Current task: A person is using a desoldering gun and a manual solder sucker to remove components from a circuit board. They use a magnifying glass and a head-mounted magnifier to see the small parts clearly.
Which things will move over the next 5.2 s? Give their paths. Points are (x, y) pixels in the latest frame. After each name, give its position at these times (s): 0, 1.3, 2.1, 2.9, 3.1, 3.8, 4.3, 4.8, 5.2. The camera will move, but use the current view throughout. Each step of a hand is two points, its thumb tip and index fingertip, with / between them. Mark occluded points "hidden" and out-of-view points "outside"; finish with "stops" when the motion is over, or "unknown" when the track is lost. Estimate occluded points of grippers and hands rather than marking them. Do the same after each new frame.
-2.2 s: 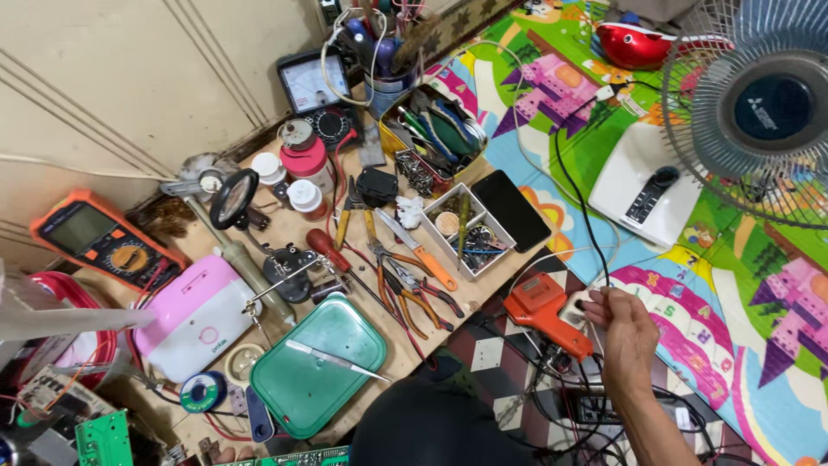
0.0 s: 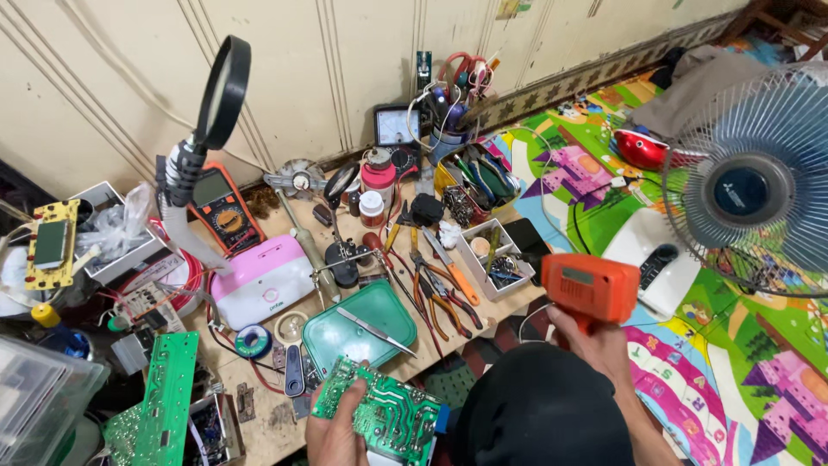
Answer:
orange soldering gun: (589, 289) (518, 224) (563, 207) (558, 250) (555, 267) (507, 301) (500, 304) (492, 307) (474, 315)
green circuit board with metal plate and blue connector: (382, 412) (382, 403) (379, 411) (380, 420) (386, 427) (396, 418) (394, 419) (402, 421) (360, 428)
left hand: (362, 379)/(345, 365) (367, 382)/(351, 376) (356, 381)/(340, 371) (359, 392)/(340, 381) (355, 392)/(345, 380) (372, 387)/(363, 377) (370, 390)/(360, 381) (376, 392)/(365, 383) (334, 397)/(308, 396)
right hand: (554, 310)/(561, 293) (510, 248)/(527, 258) (531, 233)/(538, 232) unknown

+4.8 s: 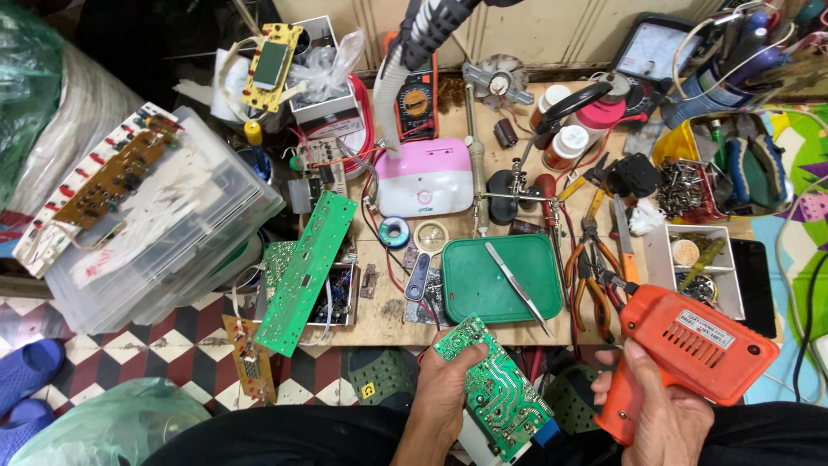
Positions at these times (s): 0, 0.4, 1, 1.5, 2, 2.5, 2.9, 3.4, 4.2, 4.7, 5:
orange soldering gun: (688, 349) (661, 346) (641, 331) (643, 334) (642, 333) (640, 334) (637, 334) (635, 334) (634, 335) (629, 333) (616, 339)
green circuit board with metal plate and blue connector: (497, 387) (458, 373) (405, 293) (394, 294) (403, 295) (417, 310) (394, 300) (395, 301) (399, 297) (419, 313) (434, 320)
left hand: (484, 346)/(473, 330) (448, 334)/(419, 313) (406, 260)/(364, 263) (399, 261)/(393, 251) (404, 264)/(396, 256) (411, 276)/(399, 269) (391, 268)/(377, 265) (398, 271)/(358, 272) (395, 263)/(391, 256) (414, 279)/(404, 267) (434, 289)/(426, 273)
right hand: (630, 343)/(628, 344) (606, 347)/(599, 348) (593, 336)/(579, 341) (597, 338)/(583, 339) (597, 338)/(583, 337) (593, 340)/(578, 341) (593, 340)/(577, 340) (591, 340)/(575, 341) (590, 340)/(575, 342) (585, 340)/(568, 347) (573, 349)/(551, 364)

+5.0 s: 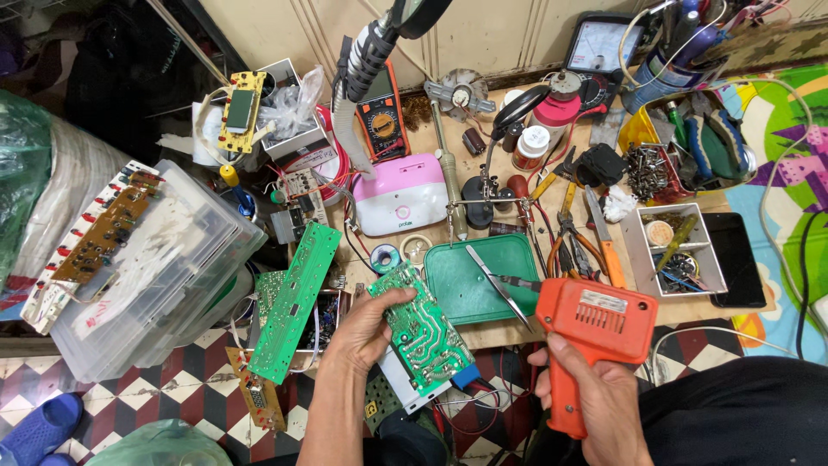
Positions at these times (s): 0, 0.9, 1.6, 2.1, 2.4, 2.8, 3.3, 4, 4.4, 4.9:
orange soldering gun: (593, 324) (534, 325) (531, 322) (531, 321) (528, 322) (529, 322) (527, 322) (609, 332) (595, 366) (584, 379)
green circuit board with metal plate and blue connector: (420, 328) (425, 335) (425, 337) (426, 337) (426, 337) (426, 336) (425, 336) (470, 441) (464, 427) (467, 421)
left hand: (416, 297)/(408, 283) (429, 307)/(422, 294) (428, 308)/(422, 290) (428, 308)/(425, 290) (428, 307)/(424, 290) (428, 307)/(422, 291) (428, 307)/(424, 291) (457, 393)/(454, 381) (448, 382)/(445, 375) (452, 380)/(443, 375)
right hand: (553, 339)/(535, 357) (503, 347)/(499, 364) (499, 344)/(494, 364) (497, 339)/(494, 354) (496, 341)/(492, 359) (496, 341)/(492, 360) (495, 340)/(491, 357) (564, 360)/(557, 360) (557, 397)/(550, 400) (543, 409)/(541, 410)

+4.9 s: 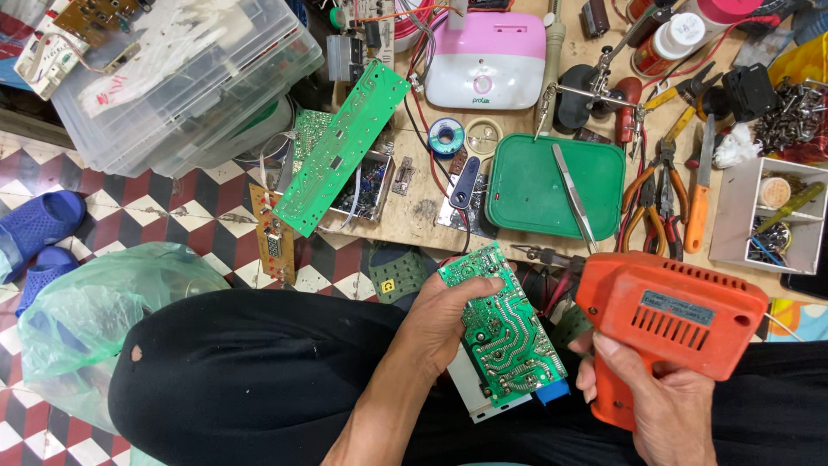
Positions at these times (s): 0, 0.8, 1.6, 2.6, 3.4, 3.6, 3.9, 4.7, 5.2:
orange soldering gun: (666, 318) (660, 321) (653, 320) (642, 319) (631, 315) stops
left hand: (499, 282)/(488, 275) (501, 283)/(496, 274) (499, 280)/(492, 265) (499, 280)/(492, 259) stops
right hand: (605, 335)/(597, 335) (597, 338)/(592, 338) (592, 338)/(587, 335) (583, 338)/(577, 336) (574, 333)/(569, 353) stops

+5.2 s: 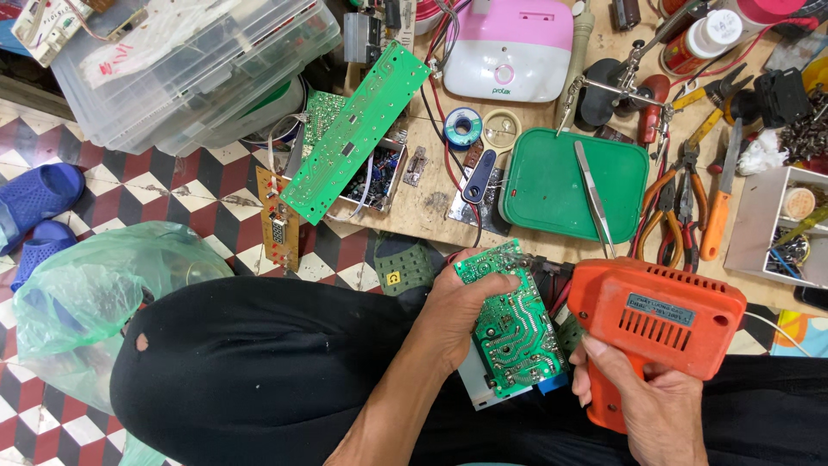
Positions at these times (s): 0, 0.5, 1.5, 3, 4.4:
orange soldering gun: (652, 322) (694, 319) (697, 318) (654, 324) (699, 314)
left hand: (516, 279)/(502, 255) (518, 279)/(517, 263) (517, 277)/(514, 260) (513, 276)/(498, 251) (519, 277)/(520, 260)
right hand: (591, 339)/(579, 358) (631, 330)/(614, 333) (633, 329)/(618, 326) (591, 336)/(585, 347) (633, 325)/(619, 325)

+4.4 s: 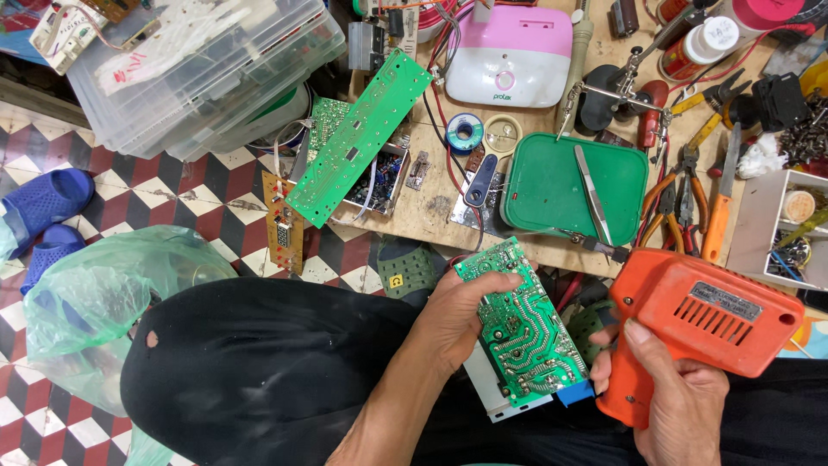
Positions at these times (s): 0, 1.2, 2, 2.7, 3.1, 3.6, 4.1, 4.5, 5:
orange soldering gun: (699, 316) outside outside outside (730, 241) (683, 215) (697, 222) (706, 230) (746, 253)
green circuit board with metal plate and blue connector: (523, 324) (487, 258) (547, 201) (563, 208) (563, 207) (556, 197) (566, 188) stops
left hand: (520, 280)/(521, 263) (493, 218)/(465, 214) (557, 166)/(511, 170) (562, 168)/(504, 186) (563, 170)/(533, 154) (563, 157)/(511, 167) (565, 158)/(505, 141) (547, 173)/(507, 146) (462, 173)/(473, 171)
right hand: (633, 327)/(619, 327) outside outside outside/(803, 281) (662, 250)/(656, 252) (630, 222)/(619, 225) (641, 226)/(621, 238) (649, 235)/(626, 253) (677, 253)/(648, 261)

